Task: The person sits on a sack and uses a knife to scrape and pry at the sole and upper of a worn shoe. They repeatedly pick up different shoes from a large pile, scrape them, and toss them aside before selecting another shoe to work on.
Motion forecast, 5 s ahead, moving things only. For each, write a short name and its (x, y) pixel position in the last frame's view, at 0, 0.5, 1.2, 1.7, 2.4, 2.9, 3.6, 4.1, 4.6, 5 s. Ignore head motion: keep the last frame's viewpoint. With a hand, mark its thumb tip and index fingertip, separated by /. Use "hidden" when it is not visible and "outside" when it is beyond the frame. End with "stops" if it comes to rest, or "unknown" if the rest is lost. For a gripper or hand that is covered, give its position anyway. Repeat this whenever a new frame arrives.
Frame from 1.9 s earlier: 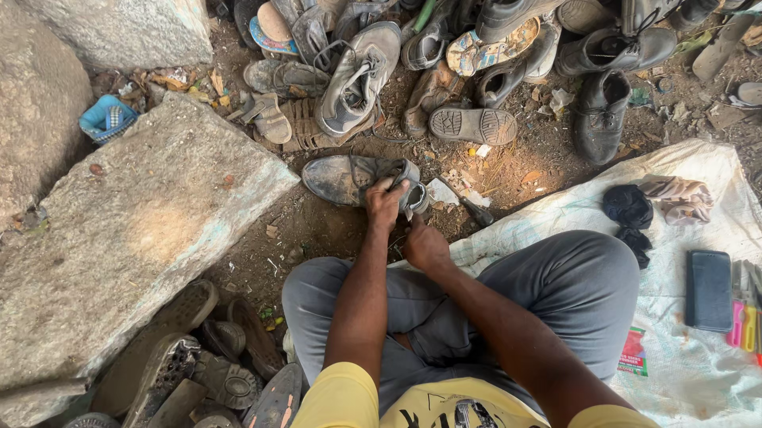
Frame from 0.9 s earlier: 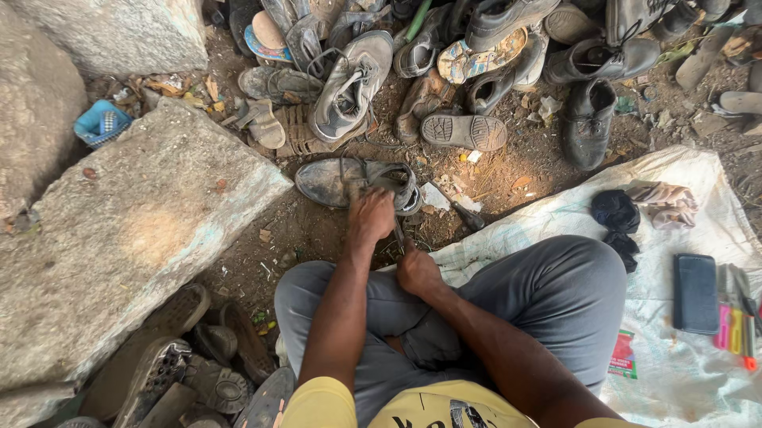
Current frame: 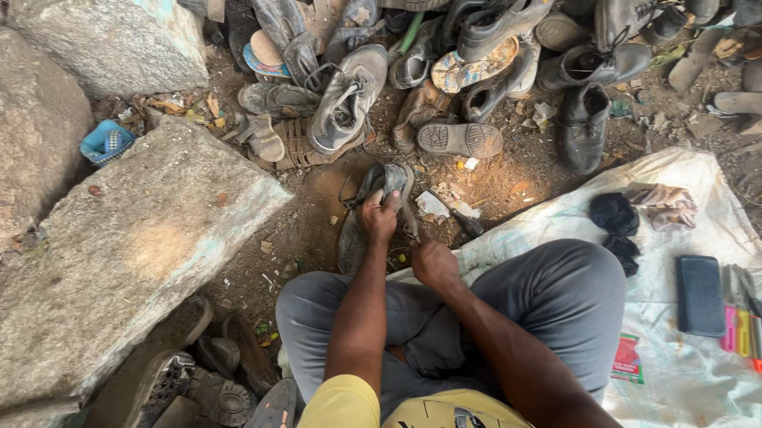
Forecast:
worn dark grey shoe with pale-edged sole: (374, 216) (377, 216) (375, 216) (372, 215) (374, 210) (369, 207) (370, 205) (371, 205) (375, 198) (375, 195)
knife with blue handle: (414, 232) (415, 223) (407, 235) (402, 235) (402, 244) (399, 229) (393, 240) (388, 267) (405, 259) (409, 265)
left hand: (396, 192)/(384, 192) (402, 196)/(390, 195) (390, 189)/(387, 197) (383, 188)/(384, 200) (370, 182)/(374, 184) (387, 207)/(373, 199) (383, 198)/(373, 196) (378, 190)/(364, 190) (364, 183)/(365, 186) (413, 233)/(405, 215)
right hand: (414, 243)/(422, 223) (414, 230)/(420, 217) (407, 241)/(410, 229) (407, 250)/(411, 233) (403, 258)/(408, 245) (398, 235)/(402, 219) (392, 244)/(398, 232) (387, 277)/(391, 274) (401, 265)/(405, 256) (409, 270)/(415, 262)

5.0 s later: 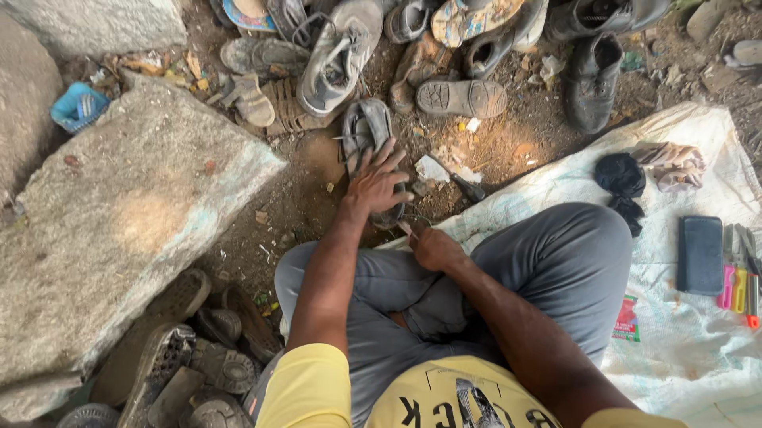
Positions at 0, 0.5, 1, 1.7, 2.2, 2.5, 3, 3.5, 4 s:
worn dark grey shoe with pale-edged sole: (374, 162) (376, 165) (378, 161) (372, 172) (361, 188) stops
knife with blue handle: (410, 233) (402, 244) (396, 251) (405, 241) (443, 190) (434, 185) (433, 197) (418, 202) (409, 210)
left hand: (413, 200)/(405, 181) (413, 177)/(401, 177) (415, 171)/(404, 172) (384, 186)/(388, 182) (387, 178)/(366, 161) (405, 171)/(392, 157) (399, 164)/(391, 159) (401, 159)/(391, 157) (397, 154)/(388, 151)
right hand: (410, 238)/(416, 230) (406, 263)/(412, 242) (395, 263)/(400, 257) (419, 253)/(413, 236) (457, 208)/(441, 189) (433, 195)/(436, 190) (436, 207)/(441, 209) (417, 204)/(422, 197) (407, 218)/(415, 214)

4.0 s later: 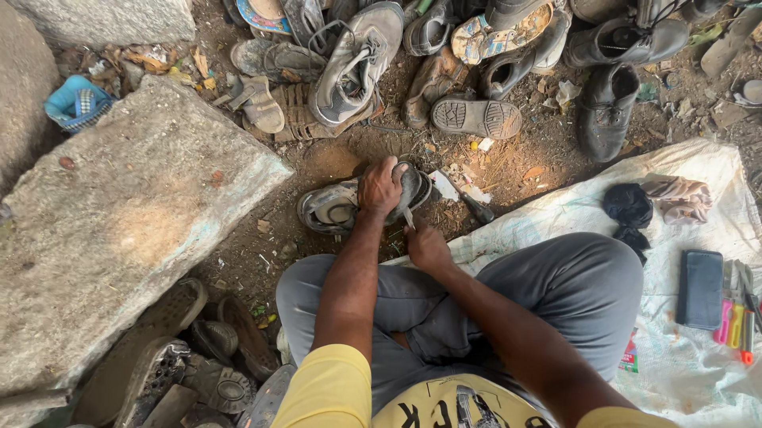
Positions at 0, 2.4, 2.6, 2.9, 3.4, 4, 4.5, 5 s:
worn dark grey shoe with pale-edged sole: (363, 201) (365, 203) (396, 203) (426, 211) outside (738, 88) (329, 208) outside
knife with blue handle: (411, 222) (541, 134) (456, 148) (451, 141) outside outside (435, 194) (386, 197)
left hand: (403, 164)/(393, 160) (329, 210)/(332, 169) (347, 232)/(332, 181) (358, 239)/(346, 182) (368, 198)/(352, 182) (397, 218)/(389, 208) (323, 215)/(330, 209) outside
right hand: (408, 231)/(416, 226) (517, 156)/(525, 137) (437, 166)/(456, 154) (441, 156)/(444, 159) outside (743, 119)/(741, 122) (412, 208)/(412, 191) (376, 215)/(378, 205)

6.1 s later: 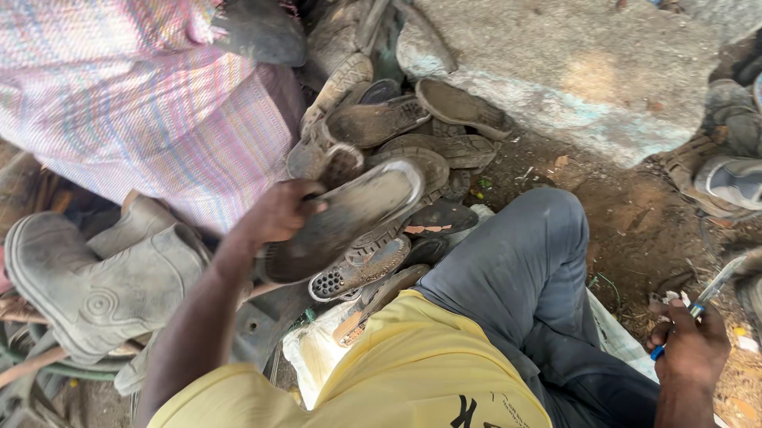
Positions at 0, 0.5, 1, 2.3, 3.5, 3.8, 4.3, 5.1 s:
worn dark grey shoe with pale-edged sole: (343, 221) (301, 271) (345, 277) (345, 277) hidden hidden hidden hidden
knife with blue handle: (700, 303) (685, 301) (701, 293) (675, 301) (716, 355) (755, 388) outside (717, 421)
small dark grey shoe with tan sole: (717, 357) (717, 357) (717, 357) (717, 357) (717, 357) (727, 360) (627, 277) (646, 261)
brown treaded sole: hidden (391, 182) (399, 185) (407, 210) (461, 211) stops
left hand: (323, 204)/(322, 196) (300, 248)/(302, 243) (362, 220)/(345, 189) (419, 243)/(423, 187) (728, 301)/(732, 276) (736, 338)/outside (640, 250)/(625, 263) (644, 321)/(643, 307)
right hand: (673, 302)/(680, 298) (657, 297)/(668, 293) (670, 294)/(684, 285) (646, 303)/(661, 289) (694, 350)/(703, 349) (735, 372)/(747, 376) (760, 379)/outside (683, 411)/(684, 421)

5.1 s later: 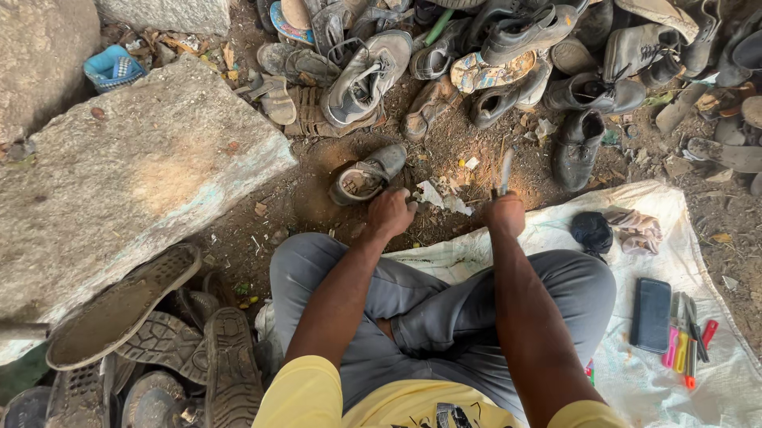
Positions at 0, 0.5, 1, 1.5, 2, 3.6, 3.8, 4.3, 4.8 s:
knife with blue handle: (504, 184) hidden hidden hidden (415, 201) hidden (414, 203) (414, 201) (413, 194)
small dark grey shoe with tan sole: (368, 174) (378, 166) (377, 166) (380, 166) (371, 168) (379, 161) stops
flat whitish scrap: (430, 194) (416, 173) (528, 121) hidden hidden hidden hidden hidden hidden
left hand: (415, 204)/(405, 194) (376, 154)/(369, 158) (369, 161)/(363, 164) (378, 196)/(371, 181) (368, 187)/(367, 179) (381, 178)/(372, 163) (373, 175)/(365, 163) (387, 179)/(373, 159) (382, 174)/(371, 162)
right hand: (491, 203)/(498, 204) (403, 191)/(440, 173) (532, 133)/(542, 147) (512, 170)/(494, 155) (417, 214)/(426, 212) (484, 184)/(480, 181) (417, 208)/(419, 204) (417, 208)/(420, 207) (416, 198)/(418, 207)

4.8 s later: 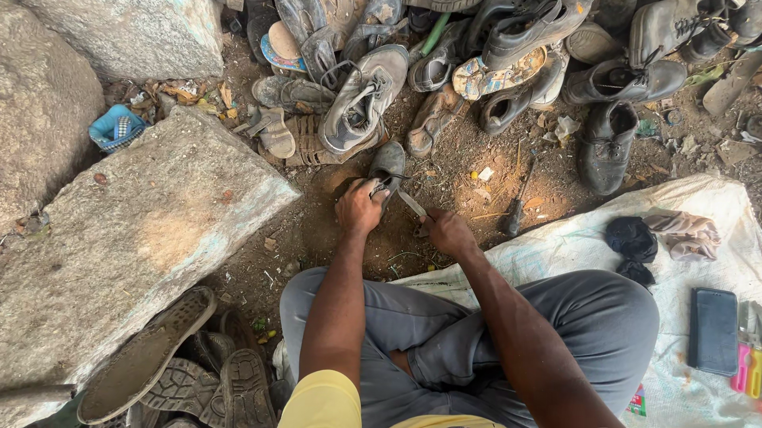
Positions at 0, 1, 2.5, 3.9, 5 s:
knife with blue handle: (420, 212) (416, 201) (400, 214) (396, 228) (396, 229)
left hand: (386, 193)/(375, 182) (389, 197)/(381, 185) (390, 193)/(381, 185) (395, 196)/(376, 183) (400, 197)/(393, 190)
right hand: (423, 217)/(427, 224) (420, 202)/(422, 214) (397, 220)/(402, 217) (396, 236)/(401, 227) (394, 231)/(398, 229)

